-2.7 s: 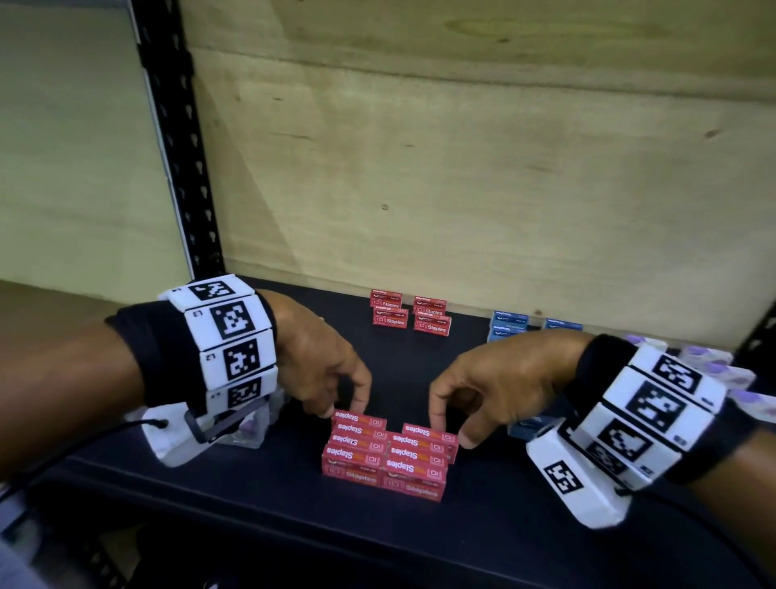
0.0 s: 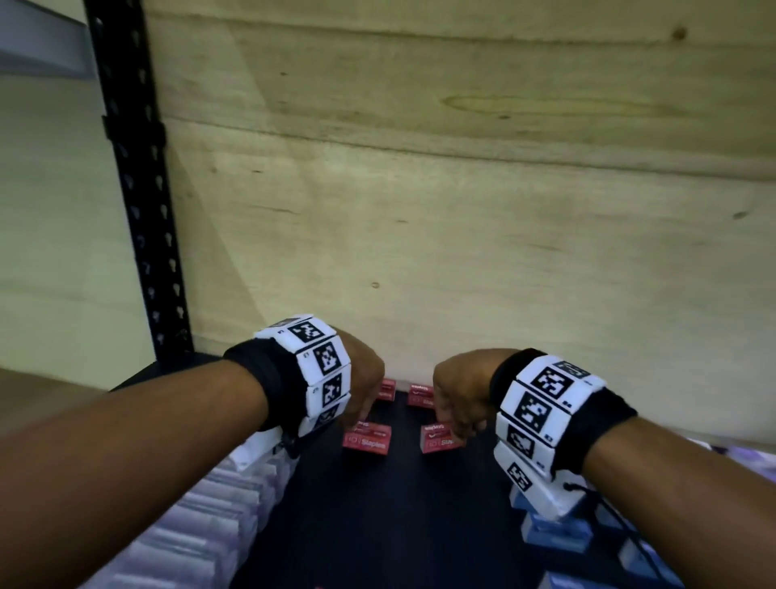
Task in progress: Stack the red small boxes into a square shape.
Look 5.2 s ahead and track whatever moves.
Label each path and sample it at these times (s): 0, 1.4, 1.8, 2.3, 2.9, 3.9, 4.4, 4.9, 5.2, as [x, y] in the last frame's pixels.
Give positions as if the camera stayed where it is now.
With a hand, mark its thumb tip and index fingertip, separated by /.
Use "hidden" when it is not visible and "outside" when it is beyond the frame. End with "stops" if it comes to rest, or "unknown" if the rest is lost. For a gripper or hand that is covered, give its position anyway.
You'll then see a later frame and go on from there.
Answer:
red staples box: [367, 438] outside outside outside outside [351, 587] stops
red staples box: [441, 438] outside outside outside outside outside stops
red staples box: [386, 390] [386, 390] [386, 390] [386, 390] [386, 390] [386, 390] [386, 390] [378, 389] [371, 396]
left hand: [355, 411]/[359, 407] [292, 563]/[331, 567] [315, 581]/[350, 575] outside/[354, 583] outside/[355, 585] [324, 540]/[361, 518] [362, 369]/[363, 358] [366, 380]/[369, 375] [355, 380]/[359, 384]
right hand: [464, 431]/[455, 430] outside outside outside outside [460, 558]/[442, 541] [458, 383]/[456, 375] [444, 396]/[443, 388] [445, 399]/[444, 393]

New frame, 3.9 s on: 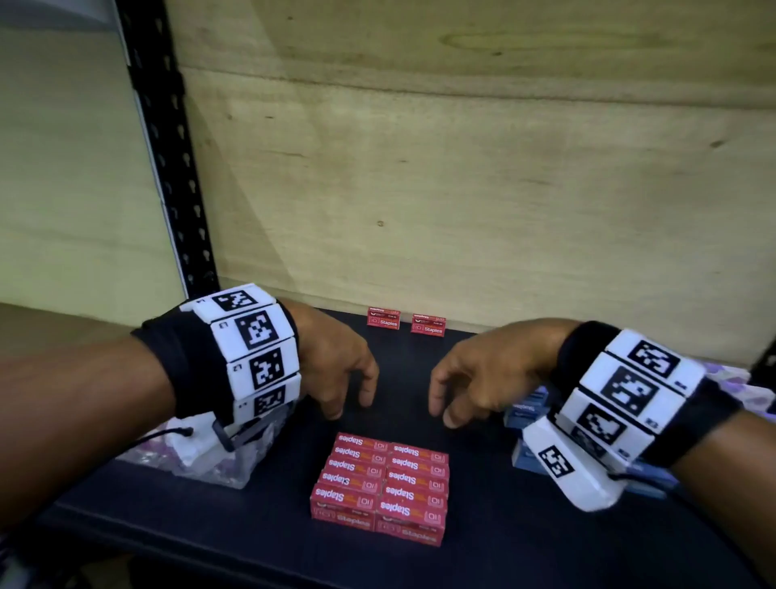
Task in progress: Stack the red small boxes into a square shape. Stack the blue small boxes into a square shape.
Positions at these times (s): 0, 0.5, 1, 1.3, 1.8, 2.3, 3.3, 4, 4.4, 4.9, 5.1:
red staples box: [383, 318] [383, 318] [384, 319] [378, 324] [372, 401] [365, 431] [368, 432] [364, 433] [366, 432] [367, 432] hidden
red staples box: [428, 325] [428, 325] [426, 322] [429, 327] [432, 404] [437, 446] [425, 444] stops
left hand: [340, 412]/[369, 403] [370, 297]/[371, 289] [374, 310]/[376, 307] [363, 309]/[367, 313] [363, 386]/[362, 386] [347, 425]/[356, 421] [347, 432]/[379, 433] [341, 441]/[378, 431] [329, 431]/[377, 427] [394, 396]/[411, 389] [494, 418]/[491, 405]
right hand: [448, 424]/[434, 417] [453, 307]/[453, 302] [442, 322]/[442, 317] [443, 324]/[443, 320] [449, 403]/[445, 397] [454, 456]/[451, 446] [450, 456]/[422, 444] [446, 469]/[417, 446] [457, 465]/[418, 438] [498, 392]/[482, 376] [585, 418]/[583, 398]

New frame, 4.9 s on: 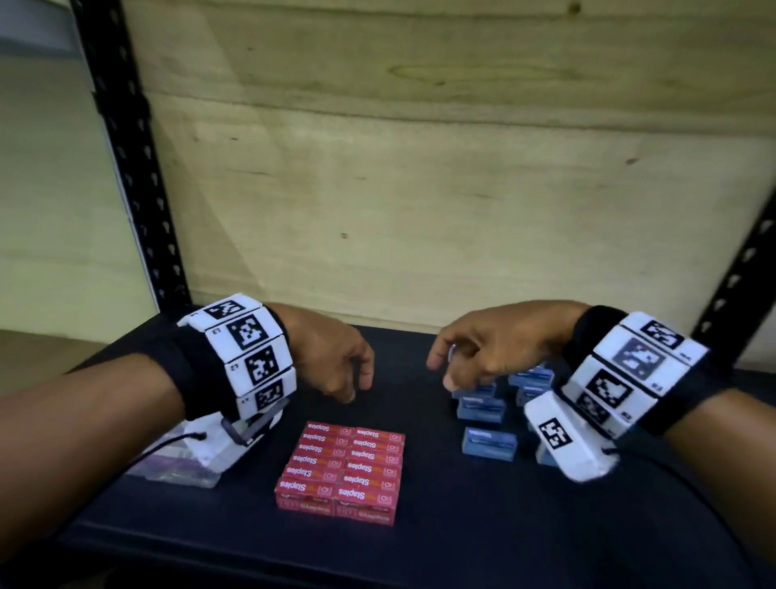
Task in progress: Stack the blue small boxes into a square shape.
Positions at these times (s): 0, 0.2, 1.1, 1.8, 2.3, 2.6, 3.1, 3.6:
blue staples box: [489, 444] [489, 444] [515, 491] [509, 503] [510, 509] [511, 509] [514, 514] [518, 523]
blue staples box: [544, 455] [544, 455] [578, 505] [584, 524] [580, 526] [579, 525] [577, 526] [581, 532]
left hand: [353, 395]/[370, 388] [441, 410]/[441, 399] [505, 475]/[510, 472] [498, 511]/[510, 492] [500, 515]/[512, 499] [500, 517]/[512, 499] [504, 519]/[516, 502] [540, 526]/[523, 471]
right hand: [445, 387]/[433, 373] [519, 406]/[520, 388] [578, 503]/[565, 489] [596, 536]/[582, 507] [597, 541]/[583, 511] [597, 544]/[582, 512] [596, 546]/[580, 513] [623, 539]/[597, 500]

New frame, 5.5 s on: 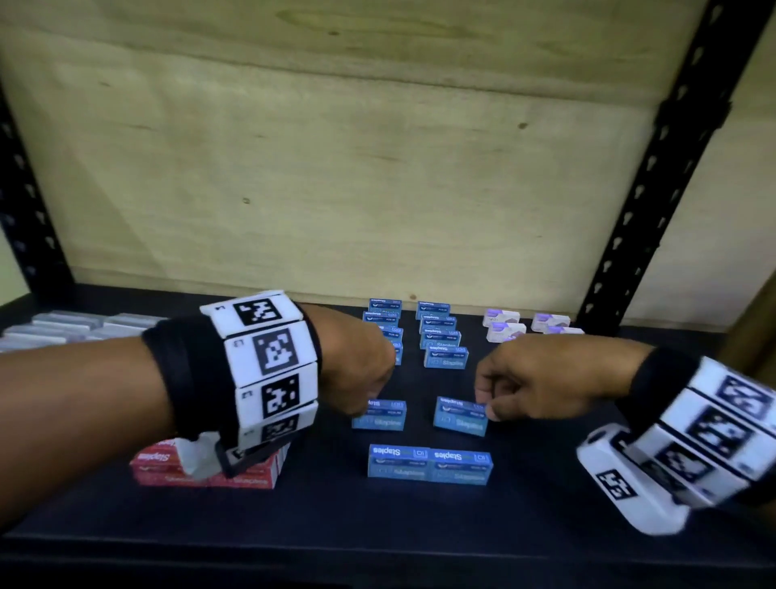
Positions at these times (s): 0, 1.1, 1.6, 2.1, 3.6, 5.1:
blue staples box: [381, 415] [409, 442] [400, 441] stops
blue staples box: [461, 417] [458, 444] stops
blue staples box: [381, 354] [381, 354] [381, 354] [382, 354] [405, 428] [399, 429]
blue staples box: [446, 357] [446, 357] [446, 357] [447, 360] [457, 431] [458, 434]
blue staples box: [390, 334] [390, 334] [390, 334] [390, 334] [390, 334] [381, 408]
blue staples box: [440, 339] [440, 339] [440, 339] [440, 339] [440, 339] [463, 414]
left hand: [369, 393]/[365, 394] [420, 477]/[414, 442] [388, 354]/[382, 331] [367, 350]/[366, 341] [416, 486]/[419, 432] [376, 403]/[369, 395]
right hand: [482, 412]/[483, 409] [450, 478]/[437, 436] [464, 363]/[460, 338] [460, 366]/[466, 354] [453, 480]/[435, 436] [473, 418]/[473, 411]

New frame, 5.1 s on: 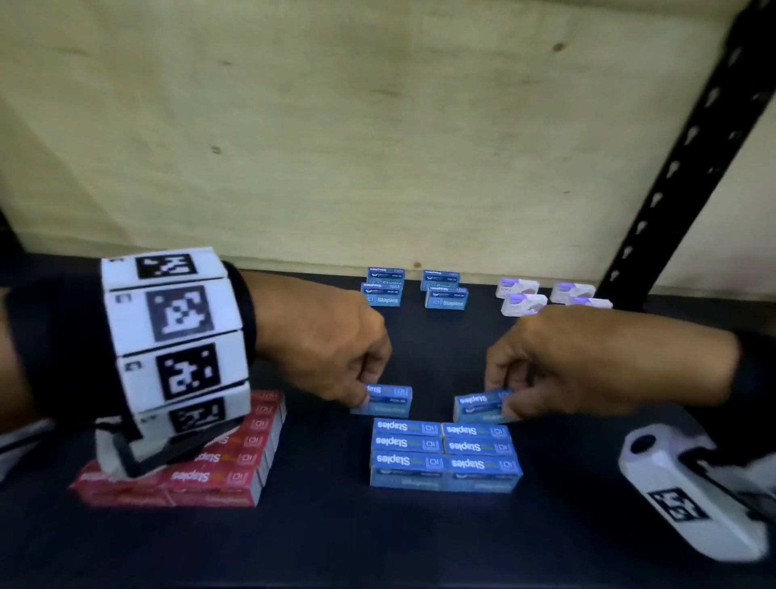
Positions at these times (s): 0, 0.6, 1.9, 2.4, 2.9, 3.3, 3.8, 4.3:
blue staples box: [384, 400] [407, 414] stops
blue staples box: [381, 295] [381, 295] [379, 309] [383, 314] [387, 396] [385, 402] [405, 401] [406, 401]
blue staples box: [446, 298] [446, 298] [452, 315] [459, 336] [483, 406] [482, 406] [469, 404] [469, 404]
left hand: [378, 396]/[370, 386] [400, 399]/[399, 403] [361, 277]/[359, 285] [371, 321]/[376, 306] [373, 388]/[386, 394] [363, 403]/[400, 405] [386, 408]/[421, 407] [376, 312]/[386, 304]
right hand: [494, 413]/[493, 403] [486, 411]/[481, 414] [470, 319]/[476, 313] [475, 345]/[481, 334] [508, 416]/[498, 406] [507, 409]/[481, 404] [492, 413]/[469, 411] [471, 317]/[463, 305]

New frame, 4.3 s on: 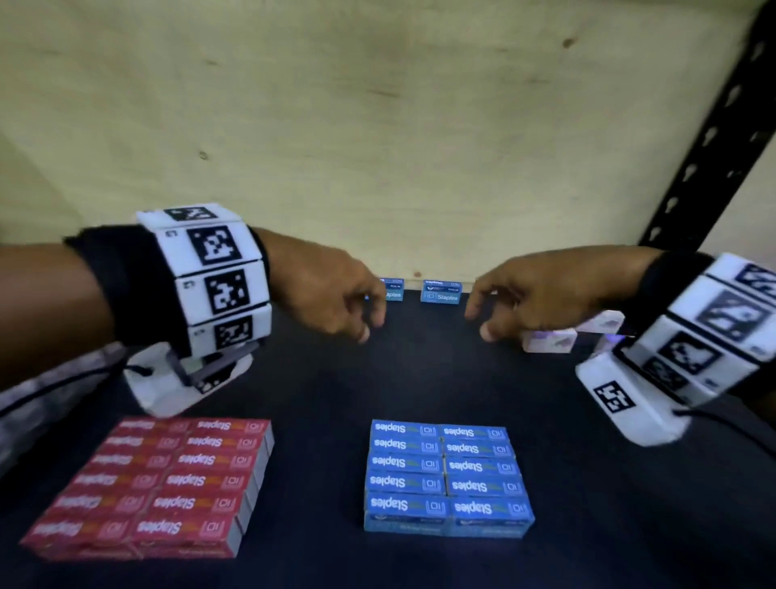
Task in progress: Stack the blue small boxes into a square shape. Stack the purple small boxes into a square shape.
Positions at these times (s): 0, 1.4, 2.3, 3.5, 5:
blue staples box: [392, 289] [383, 417] [404, 415] stops
blue staples box: [441, 291] [489, 419] [471, 419] stops
purple and white small box: [549, 340] [549, 340] [549, 340] [654, 481] [641, 499]
purple and white small box: hidden hidden [631, 345] [716, 480] [725, 508]
left hand: [373, 329]/[384, 319] [366, 416]/[373, 402] [466, 341]/[473, 332] [653, 471]/[623, 451] [567, 332]/[552, 313]
right hand: [475, 333]/[466, 320] [516, 429]/[508, 414] [602, 320]/[596, 310] [746, 495]/[718, 469] [661, 342]/[647, 322]

